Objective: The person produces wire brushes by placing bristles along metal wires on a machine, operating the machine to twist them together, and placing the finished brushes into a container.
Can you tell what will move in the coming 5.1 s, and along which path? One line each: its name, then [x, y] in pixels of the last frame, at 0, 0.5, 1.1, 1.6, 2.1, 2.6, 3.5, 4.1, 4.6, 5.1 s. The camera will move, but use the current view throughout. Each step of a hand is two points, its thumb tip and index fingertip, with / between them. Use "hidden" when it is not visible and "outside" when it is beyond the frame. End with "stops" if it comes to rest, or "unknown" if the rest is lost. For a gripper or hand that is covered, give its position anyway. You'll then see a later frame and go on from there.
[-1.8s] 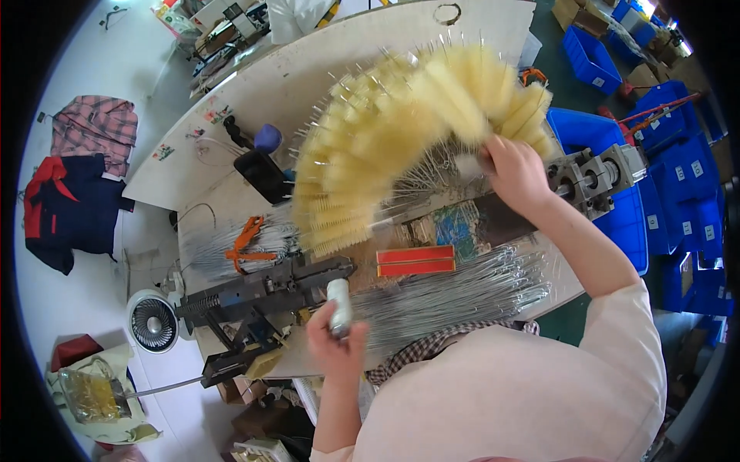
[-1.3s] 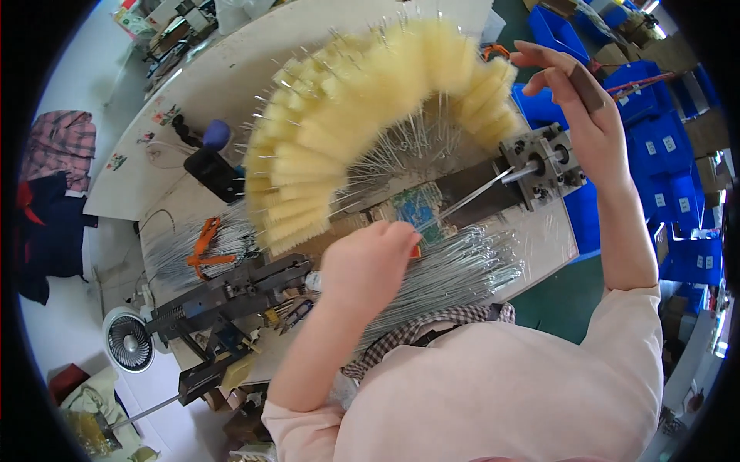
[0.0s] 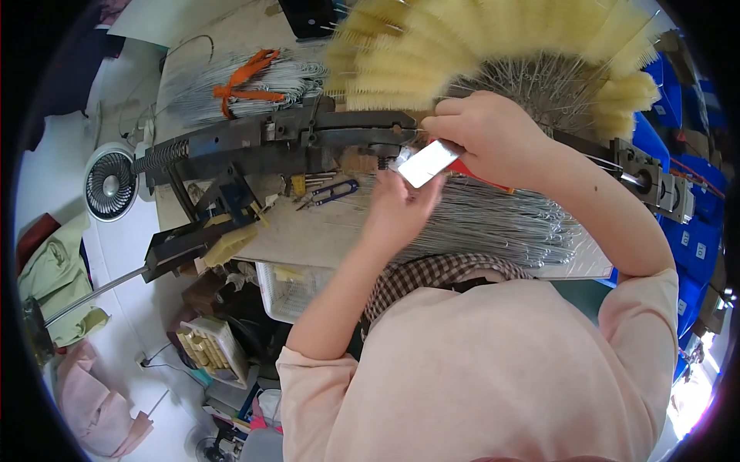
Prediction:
flat metal scraper: [429, 163] [441, 212] [514, 186] [567, 111] [529, 114] [505, 155] [480, 139] [482, 135] [523, 141] [481, 128]
red and yellow tray: [476, 174] [476, 174] [488, 190] [489, 94] [481, 146] [477, 138] [463, 138] stops
yellow brush bristles: hidden hidden [272, 218] [532, 141] [460, 141] [467, 141] [472, 136] [473, 133] [497, 137] [479, 135]
left hand: [443, 187]/[434, 166] [437, 184]/[402, 145] [273, 224]/[288, 226] [534, 155]/[537, 175] [449, 150]/[473, 172] [389, 126]/[467, 124] [393, 118]/[461, 117] unknown
right hand: [453, 150]/[448, 142] [449, 200]/[425, 161] [530, 191]/[523, 180] [555, 122]/[543, 96] [526, 139]/[514, 130] [527, 178]/[517, 164] [526, 150]/[522, 146] [529, 149]/[519, 137] [560, 156]/[551, 145] [527, 147]/[519, 134]

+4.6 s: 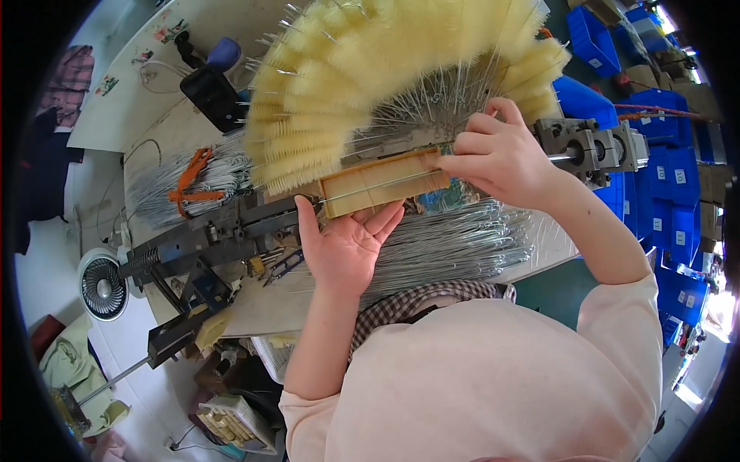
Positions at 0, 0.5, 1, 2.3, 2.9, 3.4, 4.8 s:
flat metal scraper: [422, 172] [378, 177] [430, 163] [437, 166] [513, 223] [471, 241] [538, 81]
red and yellow tray: [384, 181] [380, 182] [385, 181] [374, 195] [403, 208] stops
yellow brush bristles: [384, 185] [368, 189] [380, 187] [390, 180] [409, 176] stops
left hand: [293, 201]/[363, 171] [296, 197]/[370, 171] [300, 198]/[362, 172] [312, 189]/[364, 178] [393, 245]/[403, 235] [207, 355]/[216, 347] [376, 263]/[374, 272]
right hand: [466, 170]/[449, 165] [428, 176]/[414, 168] [462, 167]/[459, 160] [470, 234]/[455, 177] [509, 226]/[507, 208] [468, 244]/[461, 222] [532, 89]/[528, 98]

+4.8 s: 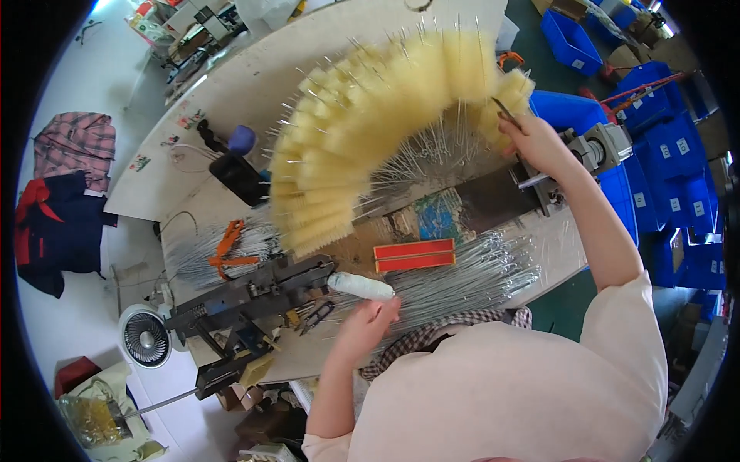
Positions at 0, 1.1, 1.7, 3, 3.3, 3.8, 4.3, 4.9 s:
flat metal scraper: [506, 113] [530, 235] [507, 246] [633, 163] [463, 244] [362, 271] [364, 269] [411, 294]
white wrapped lever handle: [362, 286] [362, 286] [362, 286] [362, 286] [362, 286] [362, 286] [350, 279] [345, 288]
folded metal wire: hidden hidden hidden [454, 202] [426, 241] [407, 229] [417, 222] [398, 230]
left hand: [394, 303]/[394, 312] [297, 359]/[296, 342] [312, 317]/[309, 300] [432, 214]/[424, 216] [393, 271]/[387, 265] [354, 291]/[352, 278] [379, 278]/[368, 267] [360, 296]/[346, 283]
right hand: [502, 122]/[503, 131] [520, 238]/[510, 229] [510, 252]/[508, 241] [619, 131]/[599, 112] [473, 231]/[451, 218] [374, 253]/[368, 249] [378, 250]/[365, 244] [413, 274]/[380, 270]

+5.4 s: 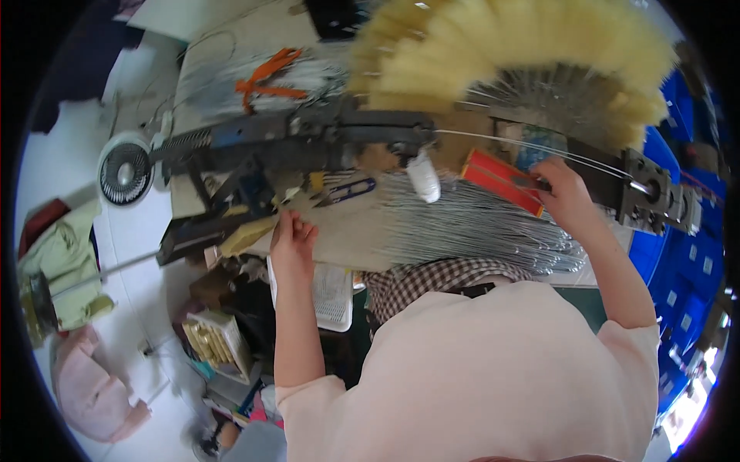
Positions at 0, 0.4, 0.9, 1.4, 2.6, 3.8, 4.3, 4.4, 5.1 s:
flat metal scraper: [532, 182] [610, 115] [549, 146] [569, 126] [494, 139] [533, 160] [484, 139] [487, 138] [544, 150]
red and yellow tray: [505, 182] [535, 89] [498, 145] [503, 148] [484, 140] [496, 144] [493, 143] [493, 141] [501, 142]
yellow brush bristles: [287, 200] [585, 190] [484, 135] [488, 145] [499, 136] [524, 142] [506, 143] [508, 141] [525, 143]
left hand: [280, 214]/[295, 214] [568, 200]/[557, 217] [467, 156]/[481, 175] [420, 126]/[490, 132] [411, 121]/[485, 124] [405, 125]/[477, 127] [416, 121]/[476, 125] [415, 121]/[477, 122] [418, 127]/[474, 126]
right hand: [541, 192]/[538, 176] [596, 135]/[586, 106] [555, 151]/[537, 130] [573, 149]/[563, 125] [539, 157]/[532, 148] [567, 178]/[563, 163] [531, 160]/[525, 146] [537, 158]/[533, 146] [556, 228]/[555, 167]

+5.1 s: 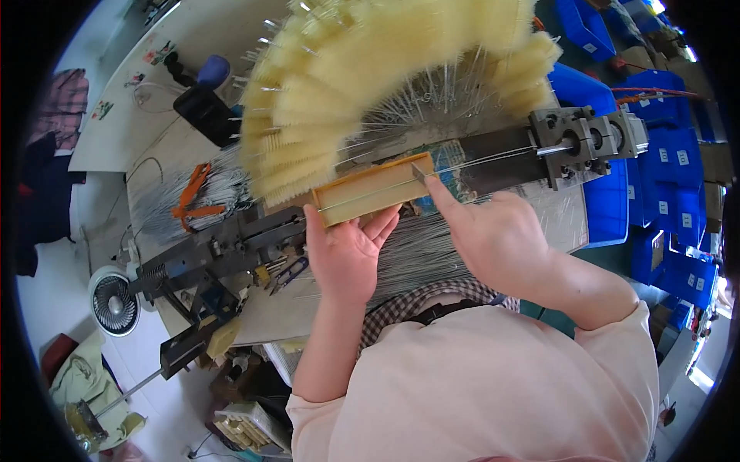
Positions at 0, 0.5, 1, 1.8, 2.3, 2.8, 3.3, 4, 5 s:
flat metal scraper: [420, 174] [421, 174] [527, 185] [485, 242] [652, 245] [532, 177] [471, 154] [591, 120] [346, 229]
red and yellow tray: [376, 189] [375, 192] [377, 206] [390, 210] stops
white wrapped lever handle: hidden hidden [373, 248] [373, 248] [373, 248] [373, 248] [294, 280] hidden [323, 238]
yellow brush bristles: [373, 194] [378, 196] [409, 183] [409, 183] [409, 183] [409, 183] [420, 97] hidden hidden
folded metal wire: [439, 172] [439, 172] [439, 172] [439, 172] [439, 172] [439, 172] [473, 117] hidden hidden
folded metal wire: hidden hidden hidden hidden [573, 274] hidden hidden [464, 182] [409, 178]
left hand: [302, 210]/[358, 179] [313, 198]/[363, 179] [363, 216]/[378, 205] [215, 369]/[222, 366] [405, 287]/[406, 266] [362, 269]/[351, 241] [328, 296]/[283, 283] [402, 215]/[387, 221] [367, 239]/[347, 218]
right hand: [466, 238]/[434, 186] [467, 237]/[441, 183] [536, 209]/[532, 183] [495, 246]/[494, 237] [573, 258]/[568, 232] [387, 224]/[387, 230] [496, 143]/[491, 132] [564, 93]/[546, 67] [360, 209]/[347, 201]

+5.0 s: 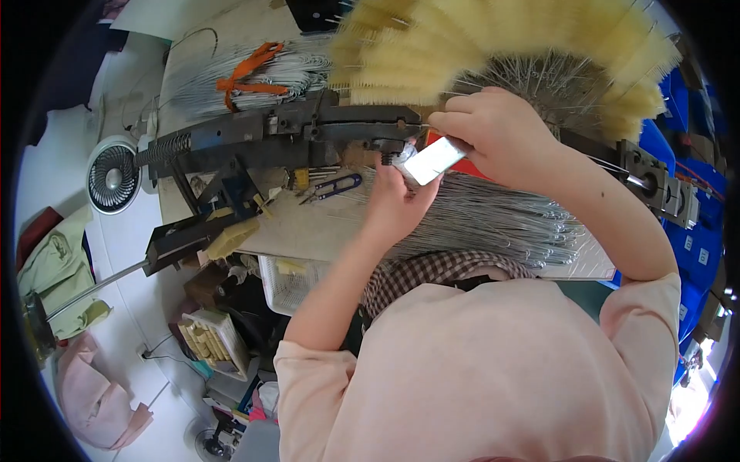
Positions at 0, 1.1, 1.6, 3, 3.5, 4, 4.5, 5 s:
flat metal scraper: [434, 161] [521, 189] [579, 111] [485, 133] [497, 119] [476, 151] [478, 120] [489, 183]
red and yellow tray: [462, 165] [489, 197] [500, 96] [470, 133] [469, 132] [465, 132] [473, 133] [475, 134]
white wrapped lever handle: [406, 159] [407, 175] [407, 175] hidden hidden hidden hidden hidden
folded metal wire: [532, 139] [510, 136] stops
yellow brush bristles: hidden [281, 208] [515, 133] [462, 131] [475, 133] [467, 133] [475, 135] [483, 137]
left hand: [443, 180]/[426, 151] [282, 218]/[294, 221] [517, 148]/[525, 167] [394, 114]/[475, 117] [400, 111]/[474, 115] [390, 116]/[470, 118] [398, 113]/[474, 115] [393, 115]/[464, 114]
right hand: [457, 146]/[447, 132] [534, 189]/[529, 177] [566, 120]/[554, 92] [528, 147]/[518, 138] [543, 141]/[539, 138] [520, 162]/[513, 154] [540, 143]/[536, 138] [551, 185]/[540, 178]

